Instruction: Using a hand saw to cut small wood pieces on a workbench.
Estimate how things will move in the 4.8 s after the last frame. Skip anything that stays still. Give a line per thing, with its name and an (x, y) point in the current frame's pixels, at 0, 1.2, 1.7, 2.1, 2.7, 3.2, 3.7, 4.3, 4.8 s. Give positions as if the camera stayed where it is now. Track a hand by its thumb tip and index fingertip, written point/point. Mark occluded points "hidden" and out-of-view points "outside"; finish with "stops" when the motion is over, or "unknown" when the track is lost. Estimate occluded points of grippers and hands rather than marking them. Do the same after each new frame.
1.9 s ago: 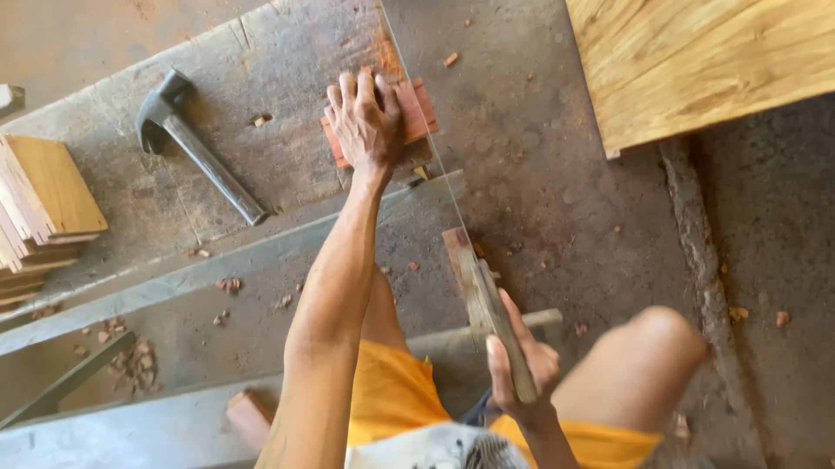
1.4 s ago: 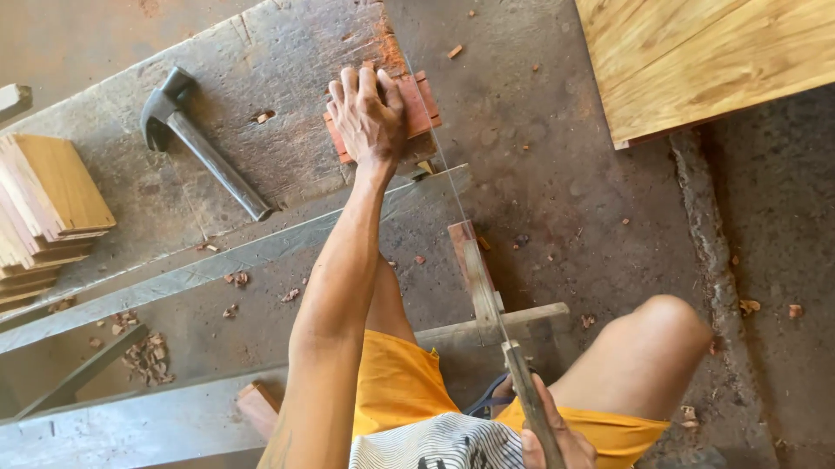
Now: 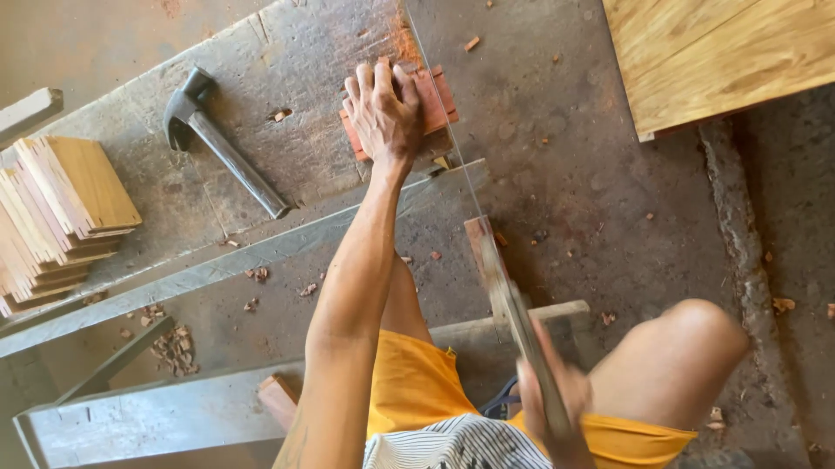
hand saw with wooden handle: (483, 221) (501, 266) (488, 227) (453, 134) (458, 150) (486, 227) (491, 248) (431, 73) (436, 78)
right hand: (527, 360)/(540, 324) (552, 417)/(563, 376) (522, 357)/(536, 317) (489, 248)/(500, 208) (489, 262)/(500, 220) (520, 347)/(532, 312) (539, 395)/(551, 355) (461, 165)/(475, 126) (465, 185)/(477, 145)

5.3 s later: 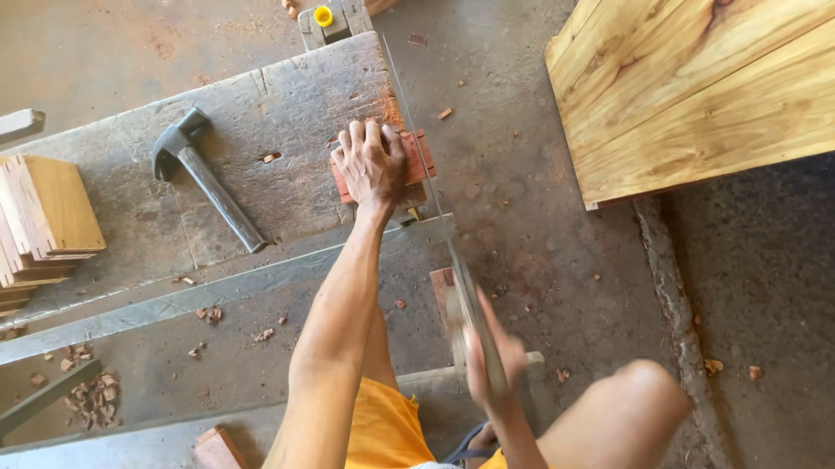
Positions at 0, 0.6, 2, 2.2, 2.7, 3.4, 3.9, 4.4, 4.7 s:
hand saw with wooden handle: (441, 219) (459, 277) (437, 203) (432, 175) (434, 167) (427, 148) (455, 234) (479, 300) (427, 131)
left hand: (388, 128)/(379, 132) (388, 128)/(379, 133) (390, 132)/(382, 138) (393, 132)/(384, 137) (397, 134)/(387, 136) stops
right hand: (474, 334)/(484, 296) (488, 389)/(499, 350) (463, 305)/(472, 267) (457, 276)/(467, 241) (458, 267)/(469, 235) (454, 248)/(465, 214) (480, 342)/(493, 304) (520, 448)/(531, 406) (452, 222)/(462, 191)

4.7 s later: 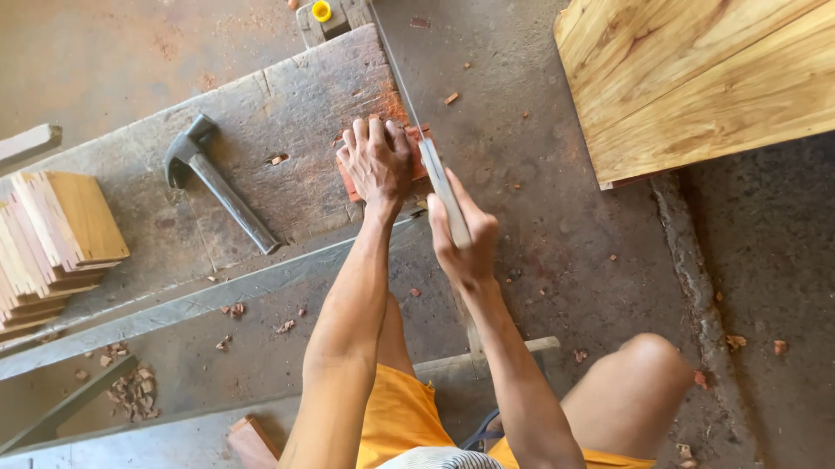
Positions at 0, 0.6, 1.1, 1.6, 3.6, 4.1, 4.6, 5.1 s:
hand saw with wooden handle: (416, 121) (432, 146) (444, 188) (425, 127) hidden (442, 161) (427, 111) (436, 155)
small reddish wood block: (386, 163) (396, 168) (398, 171) (393, 166) (412, 184) (415, 191) (410, 199) (398, 178)
left hand: (393, 123)/(384, 128) (400, 132)/(390, 136) (402, 136)/(393, 139) (399, 134)/(388, 134) (415, 154)/(408, 161) (418, 162)/(412, 169) (421, 170)/(414, 175) (401, 140)/(391, 140)
right hand: (445, 214)/(455, 182) (453, 232)/(463, 199) (462, 290)/(481, 253) (446, 218)/(460, 185) unknown

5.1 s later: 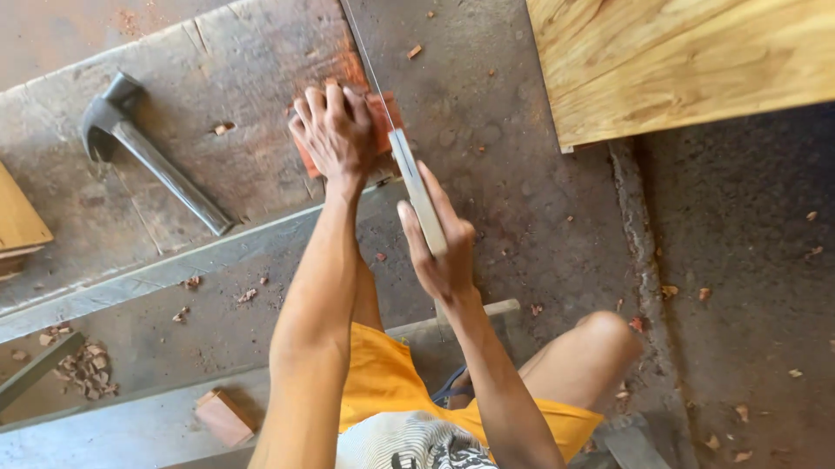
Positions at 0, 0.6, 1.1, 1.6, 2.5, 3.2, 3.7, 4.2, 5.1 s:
hand saw with wooden handle: (388, 112) (394, 133) (443, 275) (425, 204) (437, 231) (408, 159) (391, 103) (450, 268) (449, 273)
small reddish wood block: (348, 135) (349, 133) (349, 127) (348, 118) (344, 121) (344, 118) (345, 109) stops
left hand: (347, 89)/(336, 89) (344, 91)/(336, 92) (344, 87)/(335, 92) (342, 83)/(334, 87) (339, 76)/(328, 75) (339, 79)/(328, 82) (357, 93)/(341, 82) (359, 100)/(348, 88) (355, 96)/(347, 84)
right hand: (411, 211)/(428, 170) (425, 232)/(438, 197) (480, 389)/(491, 354) (456, 308)/(466, 273) (477, 348)/(487, 319) (440, 255)/(448, 218) (409, 177)/(420, 141) (489, 397)/(504, 362) (494, 409)/(506, 370)

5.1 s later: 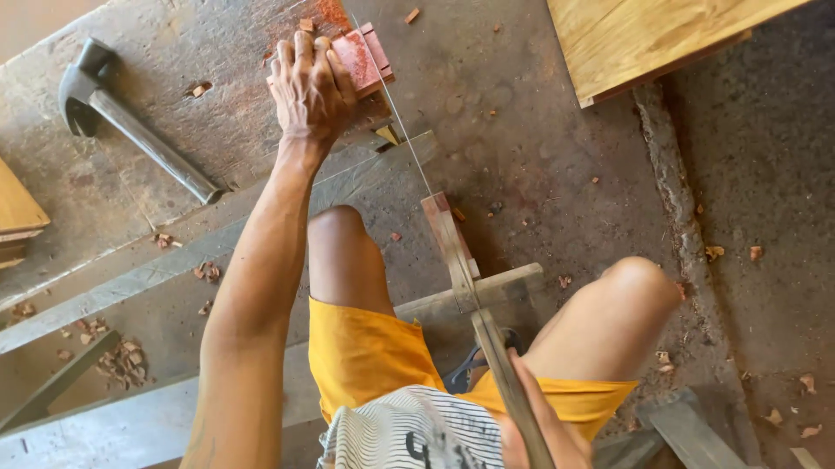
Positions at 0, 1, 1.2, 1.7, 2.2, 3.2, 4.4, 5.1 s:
hand saw with wooden handle: (450, 241) (387, 53) (442, 201) (405, 128) (399, 97) (380, 30) (448, 194) (470, 238)
left hand: (335, 48)/(328, 39) (332, 42)/(324, 33) (332, 44)/(326, 37) (329, 47)/(322, 35) (324, 46)/(319, 42) (366, 95)/(326, 5) (351, 68)/(340, 21) (351, 68)/(335, 8)
right hand: (512, 401)/(525, 352) (423, 164)/(433, 120) (497, 367)/(507, 322) (443, 243)/(453, 197) (436, 210)/(447, 168) (417, 124)/(429, 82) (500, 334)/(507, 287) (532, 385)/(540, 346)

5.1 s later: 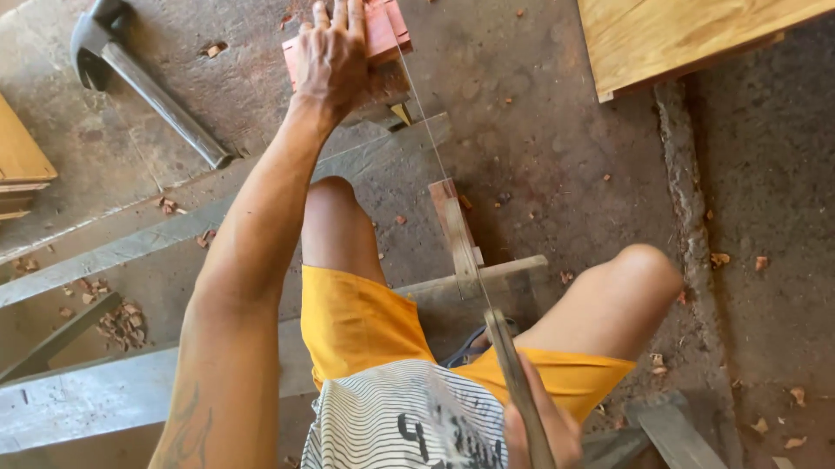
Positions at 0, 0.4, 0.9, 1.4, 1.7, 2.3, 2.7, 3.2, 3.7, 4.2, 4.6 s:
hand saw with wooden handle: (466, 234) (420, 95) (415, 74) (440, 178) (428, 144) (391, 17) (448, 183) (427, 95) (419, 81) (442, 165) (450, 201)
small reddish wood block: (347, 43) (350, 41) (350, 40) (345, 50) (342, 48) (343, 38) (350, 41) (356, 44) (354, 47) (361, 58) (359, 57)
left hand: (363, 58)/outside (362, 58)/outside (359, 54)/outside (359, 66)/(342, 1) (356, 59)/outside (359, 58)/(350, 9) (370, 70)/(356, 19) (369, 74)/(359, 23) (363, 77)/(354, 22) (367, 81)/(362, 25) (369, 88)/(365, 30)
right hand: (517, 392)/(529, 351) (454, 212)/(467, 170) (445, 190)/(459, 147) (477, 305)/(489, 262) (464, 271)/(479, 231) (421, 117)/(434, 71) (501, 368)/(513, 328) (457, 219)/(471, 178) (452, 213)/(467, 173) (470, 289)/(483, 259) (487, 340)/(501, 313)

